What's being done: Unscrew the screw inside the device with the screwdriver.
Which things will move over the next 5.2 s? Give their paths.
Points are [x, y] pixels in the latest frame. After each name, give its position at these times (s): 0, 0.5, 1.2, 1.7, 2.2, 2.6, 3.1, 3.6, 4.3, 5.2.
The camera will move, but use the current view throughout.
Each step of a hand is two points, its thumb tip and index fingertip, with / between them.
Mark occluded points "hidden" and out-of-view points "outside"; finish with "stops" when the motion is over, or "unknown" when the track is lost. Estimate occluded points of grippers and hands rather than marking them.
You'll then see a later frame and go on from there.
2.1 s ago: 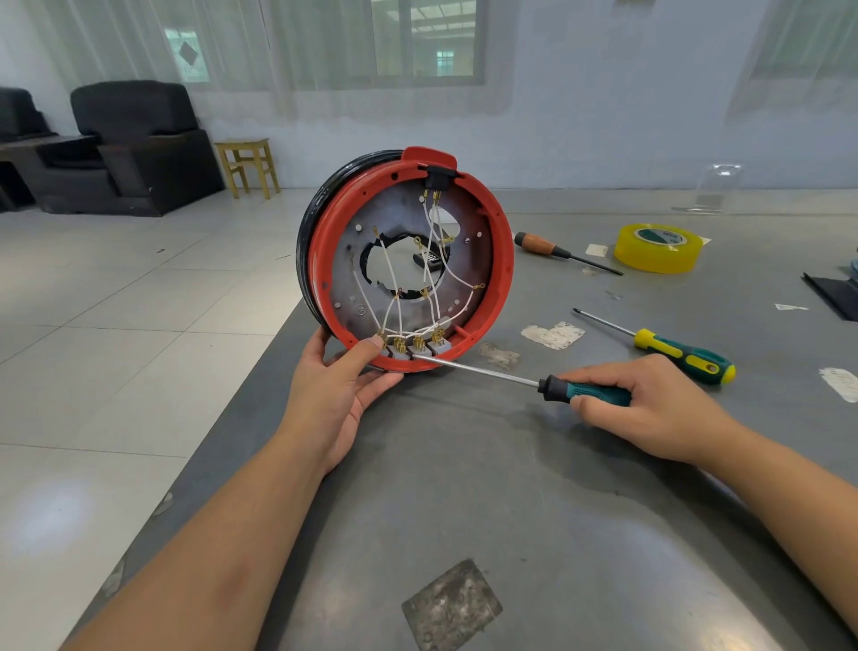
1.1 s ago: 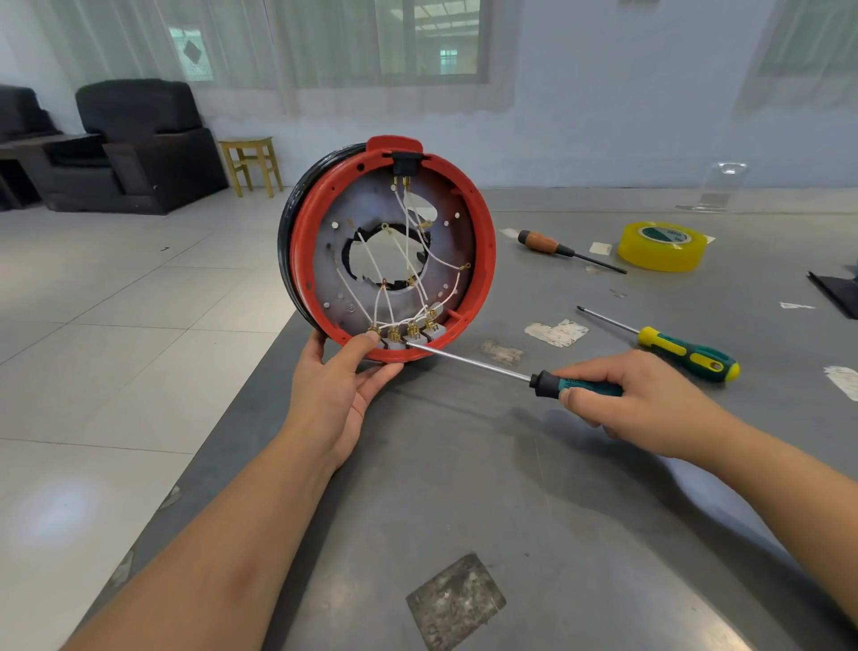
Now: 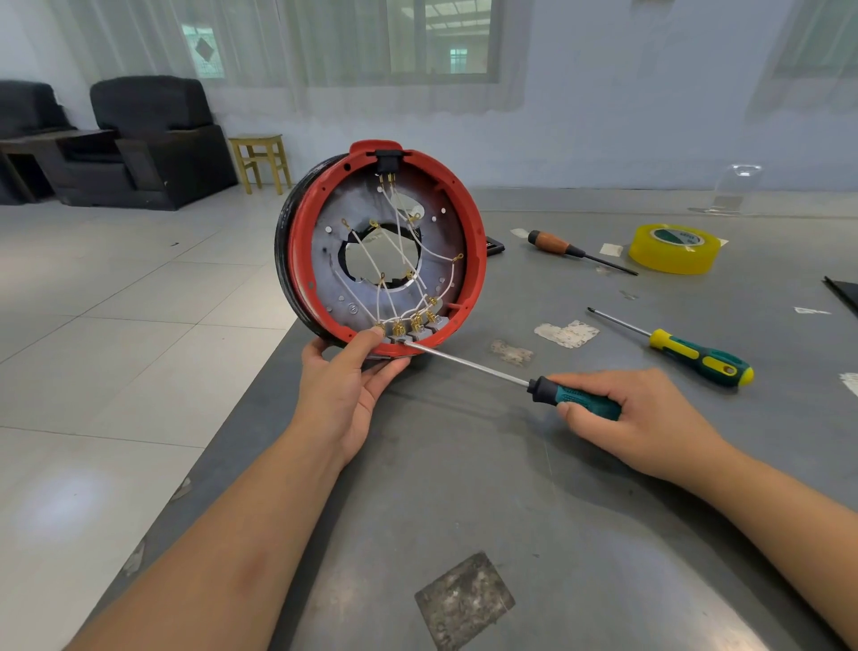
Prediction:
round red and black appliance base: [382, 250] [367, 250] [343, 252] [342, 251] [343, 252] [339, 252] [340, 252] [355, 253] stops
teal and black screwdriver: [532, 387] [527, 384] [506, 388] [505, 388] [506, 387] [505, 387] [503, 386] [507, 379] stops
right hand: [563, 407]/[540, 384] [556, 407]/[537, 380] [534, 413]/[518, 383] [533, 416]/[515, 386] [533, 418]/[512, 382] [531, 418]/[510, 382] [531, 417]/[510, 379] [531, 411]/[514, 375] [535, 413]/[516, 381] [535, 411]/[521, 378]

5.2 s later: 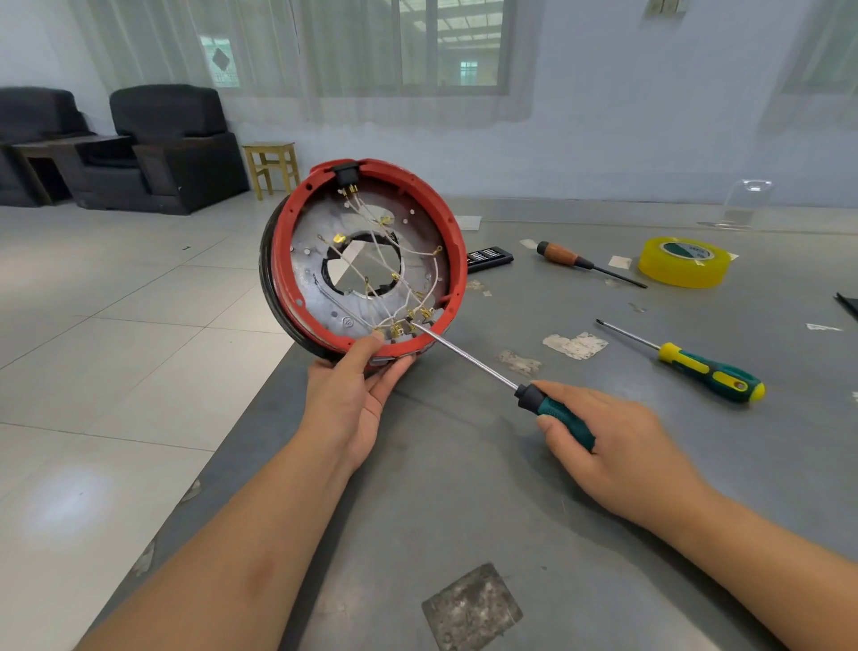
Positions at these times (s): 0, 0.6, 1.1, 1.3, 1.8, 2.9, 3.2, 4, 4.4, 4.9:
round red and black appliance base: [365, 260] [372, 260] [404, 266] [404, 267] [398, 266] [386, 262] [370, 260] [360, 260] [364, 260] [356, 260]
teal and black screwdriver: [520, 391] [522, 395] [532, 400] [532, 401] [544, 401] [532, 397] [528, 398] [510, 402] [523, 404] [523, 401]
left hand: [383, 338]/[371, 336] [383, 335]/[373, 337] [379, 316]/[385, 329] [379, 330]/[390, 340] [390, 357]/[377, 349] [394, 357]/[382, 350] [387, 353]/[382, 350] [386, 348]/[385, 345] [386, 344]/[384, 345] [385, 342]/[371, 340]
right hand: [544, 422]/[530, 389] [553, 421]/[532, 394] [562, 426]/[541, 402] [561, 425]/[537, 400] [578, 421]/[549, 388] [564, 404]/[539, 408] [555, 422]/[537, 395] [535, 423]/[517, 406] [553, 423]/[530, 402] [550, 421]/[528, 398]

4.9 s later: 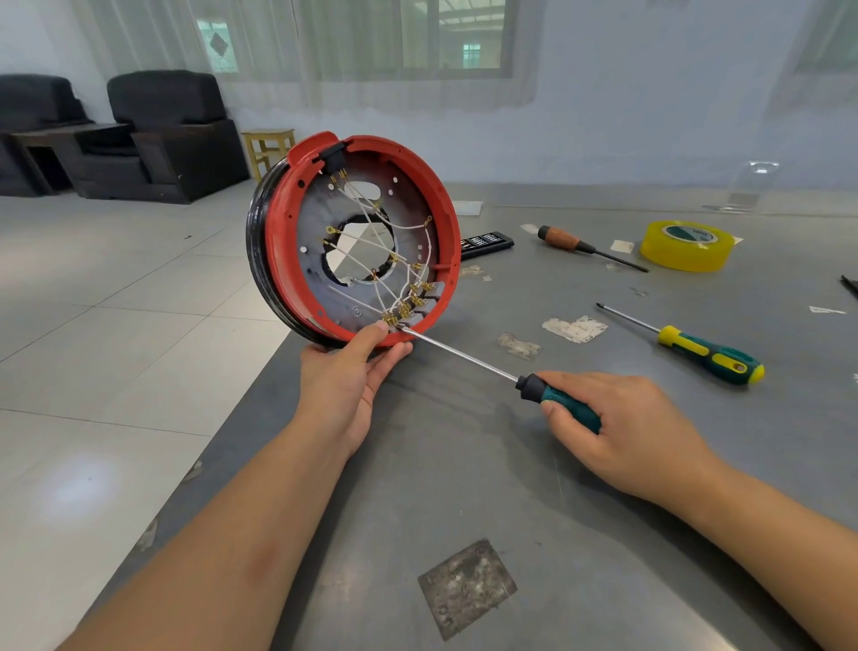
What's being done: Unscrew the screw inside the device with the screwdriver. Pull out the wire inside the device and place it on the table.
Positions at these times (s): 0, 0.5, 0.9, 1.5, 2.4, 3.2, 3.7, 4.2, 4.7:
round red and black appliance base: [354, 243] [346, 244] [334, 243] [343, 244] [374, 243] [360, 242] [365, 244] [394, 248] [445, 267]
teal and black screwdriver: [520, 383] [510, 388] [495, 395] [502, 387] [526, 374] [511, 381] [532, 371] [622, 332] [630, 335]
left hand: [384, 325]/[369, 324] [386, 329]/[379, 327] [383, 327]/[377, 324] [379, 324]/[374, 325] [385, 328]/[381, 331] [381, 327]/[383, 331] [380, 322]/[385, 326] [390, 317]/[391, 322] [405, 313]/[407, 330]
right hand: [547, 401]/[526, 379] [531, 415]/[515, 389] [523, 414]/[510, 413] [531, 402]/[513, 401] [557, 394]/[537, 383] [542, 400]/[520, 390] [562, 390]/[542, 378] [627, 354]/[634, 348] [566, 368]/[590, 293]

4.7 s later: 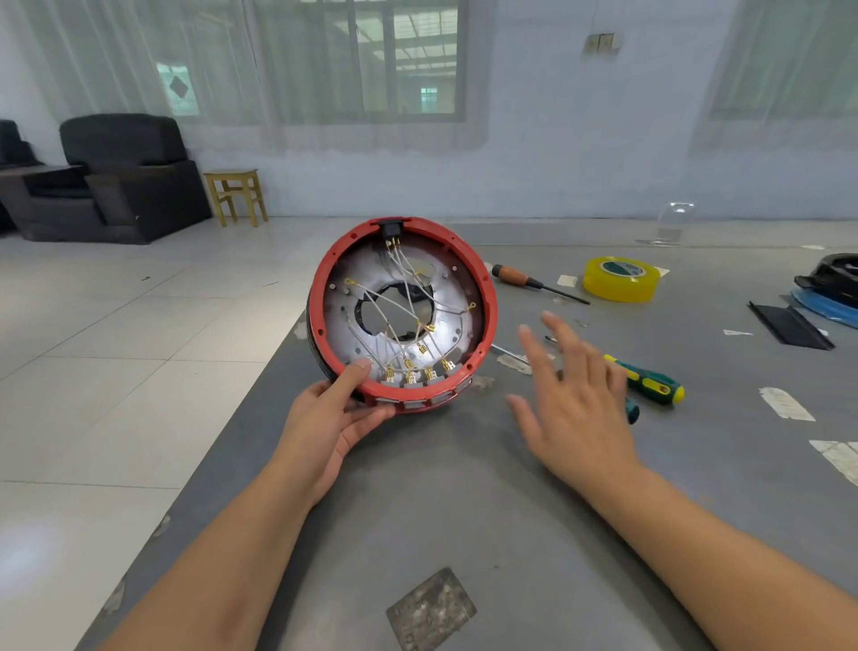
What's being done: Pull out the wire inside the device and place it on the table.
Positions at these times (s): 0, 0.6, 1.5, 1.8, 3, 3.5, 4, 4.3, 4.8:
round red and black appliance base: [402, 314] [434, 360] [419, 403] stops
white wire with brass terminals: hidden hidden hidden hidden [437, 335] [441, 348] [425, 356] [423, 353] [432, 351]
left hand: [367, 358]/[371, 372] [367, 363]/[359, 383] [367, 386]/[388, 371] [363, 390]/[380, 361] [382, 375]/[388, 378] [375, 357]/[388, 364] [411, 371]/[417, 372] [403, 368]/[411, 373] [399, 361]/[408, 371]
right hand: [516, 399]/[531, 332] [461, 433]/[482, 391] [415, 386]/[409, 386] [398, 400]/[391, 402] [439, 342]/[439, 331] [438, 355]/[439, 376] [433, 357]/[427, 363] [433, 362]/[429, 368] [423, 369]/[424, 379]

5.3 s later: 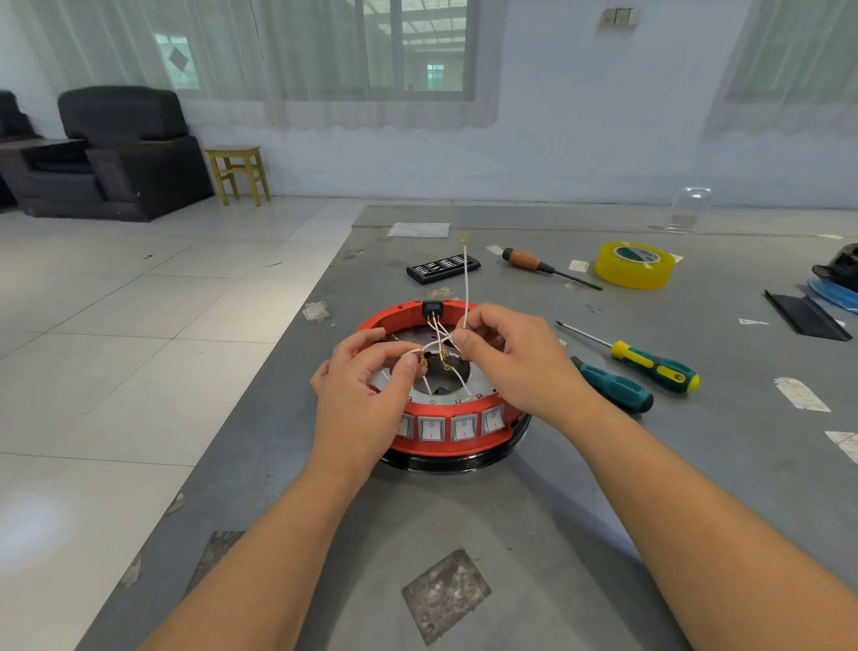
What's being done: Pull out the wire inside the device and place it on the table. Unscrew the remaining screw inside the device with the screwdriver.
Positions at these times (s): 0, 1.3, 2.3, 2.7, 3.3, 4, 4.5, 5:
round red and black appliance base: [434, 387] [430, 380] [429, 378] [430, 378] [432, 374] [436, 375] [430, 313] [452, 277]
white wire with brass terminals: [463, 329] [621, 298] [578, 318] [590, 310] [601, 309] [615, 307] stops
left hand: [411, 350]/[423, 347] [539, 372]/[500, 366] [535, 369]/[503, 369] [534, 369]/[502, 368] [541, 357]/[507, 339] [381, 356]/[363, 345] [371, 339]/[320, 291] [467, 385]/[434, 351]
right hand: [457, 331]/[457, 342] [623, 299]/[619, 305] [585, 310]/[574, 310] [595, 310]/[589, 305] [568, 303]/[555, 293] [512, 347]/[508, 380] [497, 347]/[509, 304] [509, 336]/[526, 299]

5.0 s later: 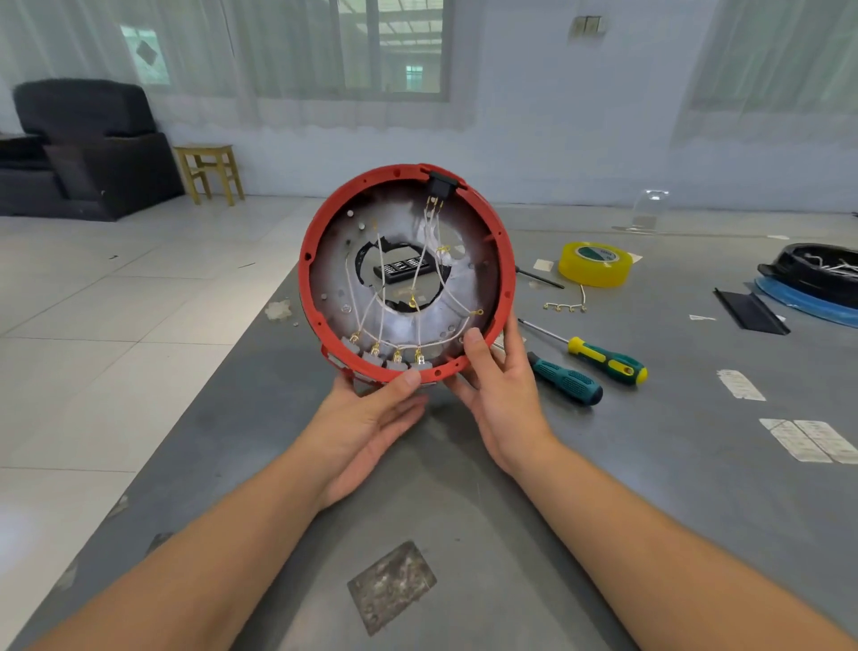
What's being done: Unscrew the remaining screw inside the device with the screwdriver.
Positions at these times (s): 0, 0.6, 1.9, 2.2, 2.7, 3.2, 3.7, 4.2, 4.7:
round red and black appliance base: [406, 275] [373, 274] [317, 270] [336, 270] [361, 268] [371, 267] [365, 272] [336, 270] [313, 268]
teal and black screwdriver: [532, 360] [532, 360] [489, 343] [480, 357] [490, 362] [494, 359] [486, 358] [473, 369] [454, 384]
left hand: [419, 381]/[391, 349] [397, 372]/[376, 343] [350, 351]/[329, 327] [355, 364]/[330, 332] [359, 368]/[329, 327] [361, 373]/[335, 332] [358, 374]/[328, 338] [346, 364]/[321, 337] [339, 358]/[314, 334]
right hand: [459, 332]/[478, 296] [471, 344]/[471, 323] [502, 363]/[511, 353] [502, 376]/[496, 347] [514, 378]/[503, 353] [525, 372]/[507, 350] [520, 362]/[505, 344] [500, 379]/[496, 359] [480, 404]/[479, 382]

